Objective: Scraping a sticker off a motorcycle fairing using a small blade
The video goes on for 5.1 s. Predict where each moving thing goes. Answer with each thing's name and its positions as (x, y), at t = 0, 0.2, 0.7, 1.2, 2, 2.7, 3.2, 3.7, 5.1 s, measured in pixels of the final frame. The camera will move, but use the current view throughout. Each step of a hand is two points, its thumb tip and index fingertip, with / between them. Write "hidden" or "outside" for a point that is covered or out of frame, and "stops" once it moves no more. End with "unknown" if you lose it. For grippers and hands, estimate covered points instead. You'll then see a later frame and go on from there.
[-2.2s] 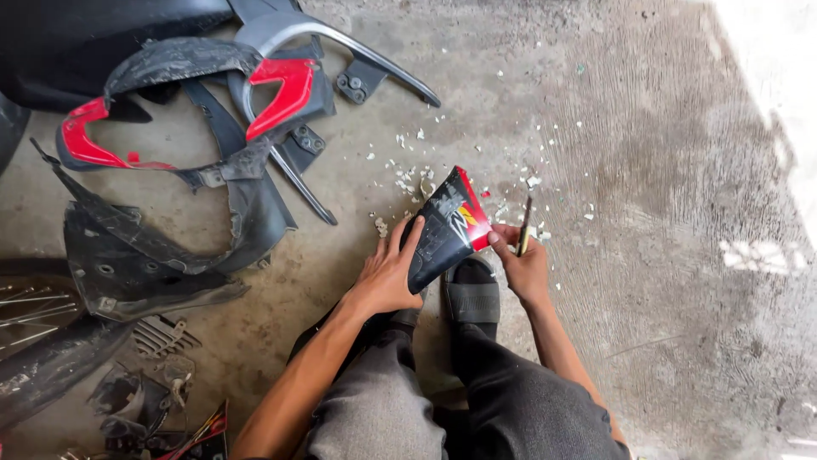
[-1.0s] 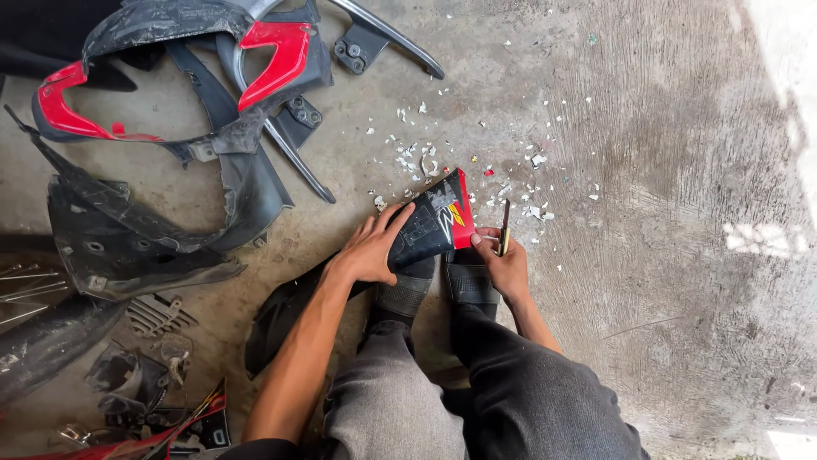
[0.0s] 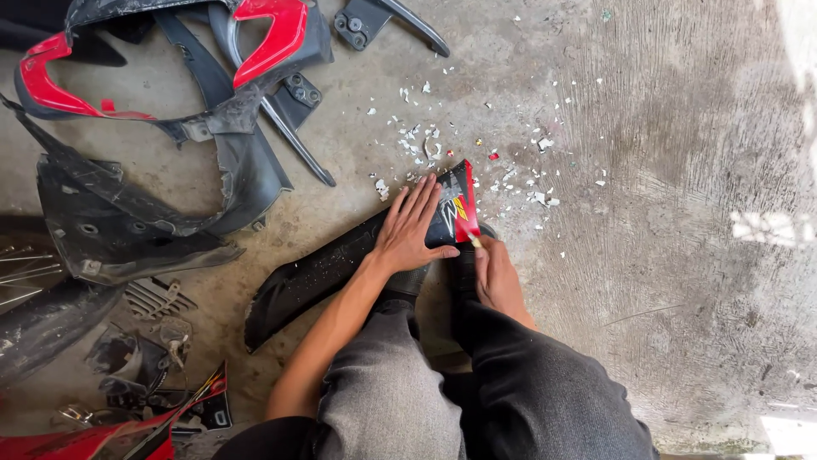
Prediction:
small yellow utility knife: (474, 239) (461, 245) stops
right hand: (480, 250)/(478, 239) (464, 256)/(465, 241) stops

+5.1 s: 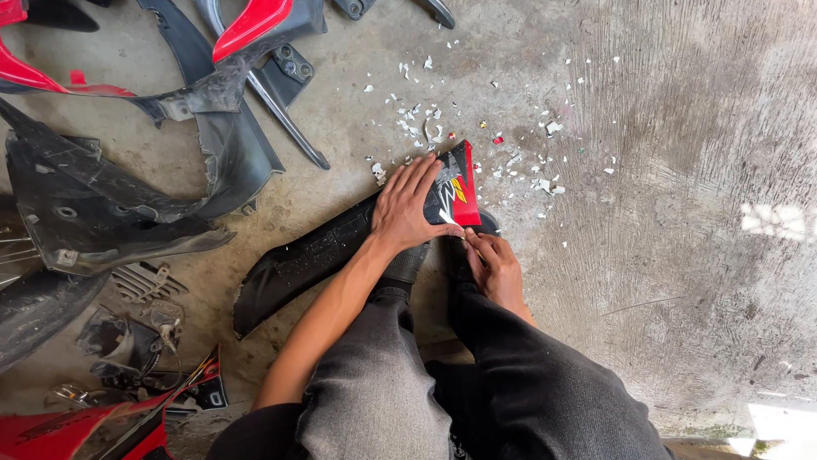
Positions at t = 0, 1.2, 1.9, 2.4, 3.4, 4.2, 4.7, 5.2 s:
small yellow utility knife: (462, 231) (462, 230) (464, 230) (473, 218) (463, 223) stops
right hand: (465, 246)/(464, 235) (466, 245)/(464, 235) (467, 246)/(466, 237) (481, 230)/(479, 221) (476, 234)/(469, 228) (474, 234)/(466, 228) (469, 235)/(463, 231) (474, 231)/(469, 226)

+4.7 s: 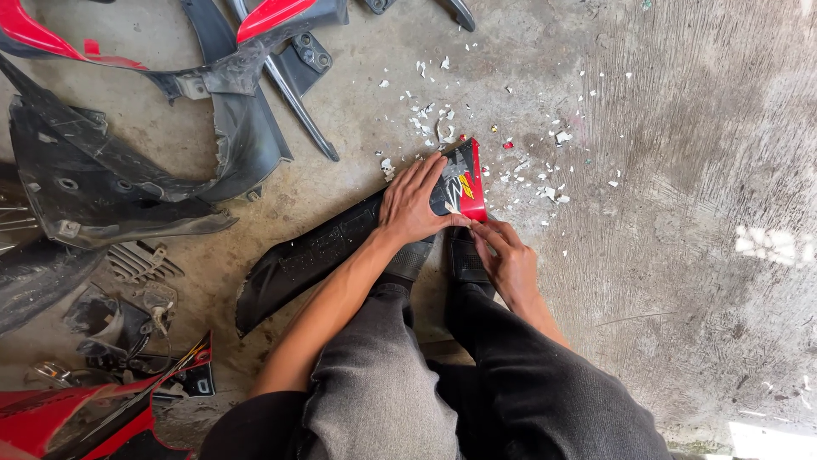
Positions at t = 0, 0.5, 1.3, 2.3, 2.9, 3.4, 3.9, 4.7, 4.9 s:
long black fairing panel with red sticker: (355, 229) (356, 230) (358, 230) (357, 227) (356, 226) (354, 225) (348, 219) (340, 214) (341, 213)
small yellow utility knife: (470, 222) (472, 218) (473, 218) (478, 209) (481, 202) (479, 192) (515, 186) (490, 231) (490, 236)
left hand: (470, 224)/(445, 159) (470, 221)/(445, 159) (472, 219)/(442, 159) (474, 211)/(442, 159) (475, 206)/(441, 159) (470, 195)/(442, 160) (451, 251)/(431, 158) (437, 255)/(445, 188) (442, 260)/(447, 185)
right hand: (476, 236)/(471, 231) (481, 232)/(476, 227) (479, 231)/(476, 229) (489, 217)/(485, 217) (490, 207)/(490, 208) (489, 199)/(486, 200) (526, 195)/(520, 189) (460, 243)/(475, 238) (464, 246)/(478, 239)

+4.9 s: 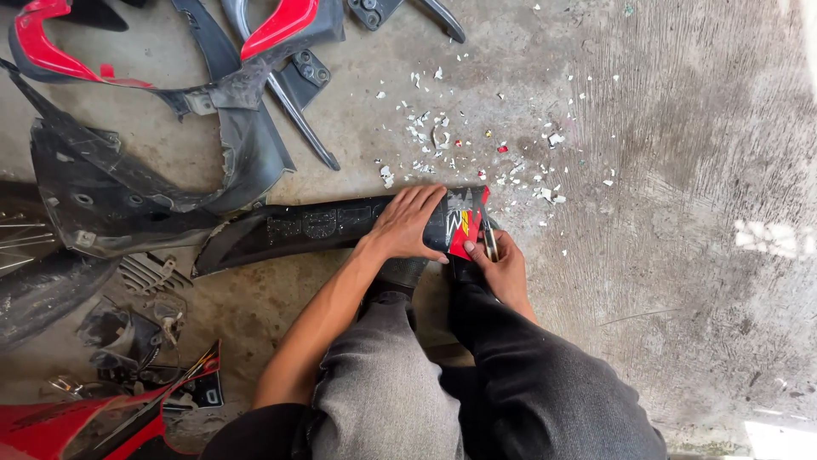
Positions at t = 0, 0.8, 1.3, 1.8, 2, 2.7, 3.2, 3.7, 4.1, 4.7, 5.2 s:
small yellow utility knife: (489, 236) (469, 245) (467, 241) (468, 241) (467, 240) (468, 239) (474, 237) (472, 238) (471, 239) (481, 230) (470, 238)
left hand: (443, 262)/(445, 190) (462, 249)/(436, 189) (465, 243)/(437, 188) (464, 241)/(436, 187) (465, 240)/(435, 186) (464, 237)/(433, 184) (466, 239)/(434, 183) (463, 237)/(431, 181) (463, 239)/(431, 181) (466, 243)/(436, 181) (459, 240)/(445, 185)
right hand: (464, 247)/(477, 240) (476, 253)/(472, 250) (475, 248)/(473, 246) (474, 249)/(472, 244) (472, 248)/(470, 244) (466, 246)/(469, 242) (475, 243)/(476, 240) (472, 244)/(471, 241) (466, 247)/(470, 247) (479, 234)/(482, 235) (476, 245)/(472, 238)

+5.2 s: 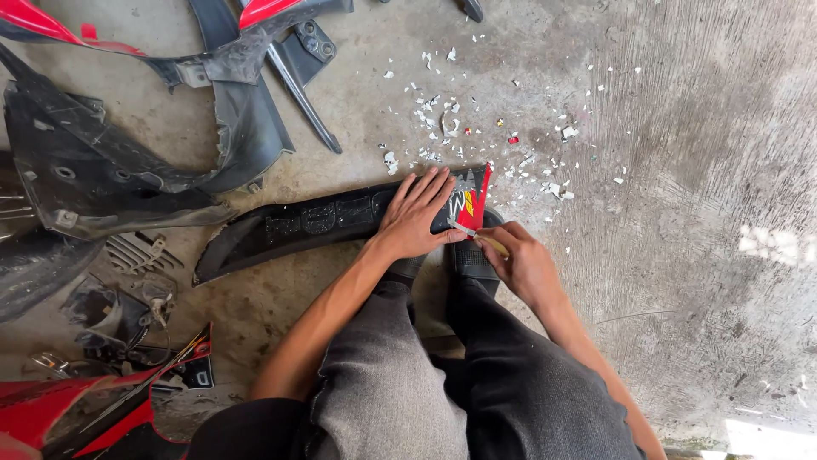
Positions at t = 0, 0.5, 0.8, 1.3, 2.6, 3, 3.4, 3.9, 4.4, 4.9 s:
small yellow utility knife: (476, 236) (468, 248) (467, 248) (467, 247) (461, 242) (463, 243) (464, 243) (469, 239) (508, 210) (510, 210)
right hand: (482, 245)/(478, 237) (464, 255)/(469, 252) (464, 256)/(469, 253) (467, 256)/(469, 253) (461, 255)/(465, 252) (464, 257)/(468, 254) (463, 255)/(467, 251) (470, 251)/(474, 249) (511, 216)/(509, 224) (487, 217)/(501, 219)

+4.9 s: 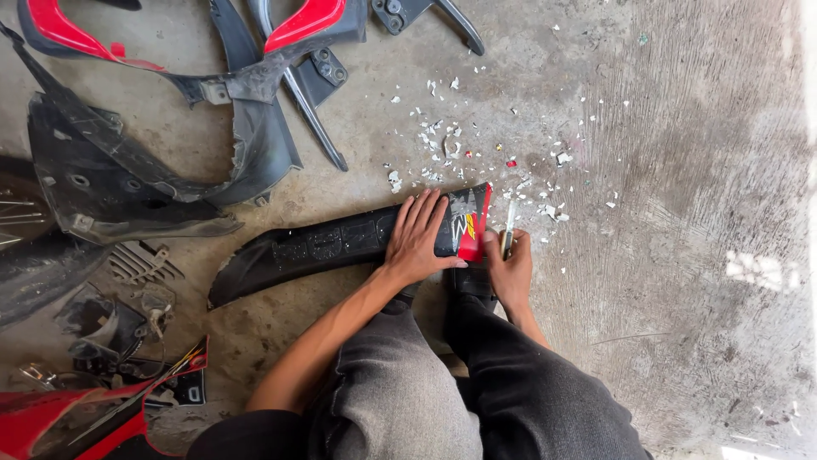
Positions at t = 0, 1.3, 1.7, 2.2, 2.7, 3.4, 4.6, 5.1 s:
small yellow utility knife: (509, 229) (472, 250) (473, 252) (473, 252) (471, 256) (470, 260) (481, 243) (473, 258)
left hand: (465, 266)/(445, 198) (466, 256)/(444, 196) (464, 253)/(444, 197) (465, 253)/(443, 198) (465, 255)/(442, 198) (465, 257)/(441, 197) (469, 249)/(444, 200) (466, 266)/(450, 200)
right hand: (487, 235)/(501, 238) (481, 259)/(475, 256) (482, 257)/(478, 256) (481, 261)/(477, 256) (474, 266)/(472, 261) (468, 268)/(468, 262) (479, 248)/(478, 244) (479, 266)/(478, 263)

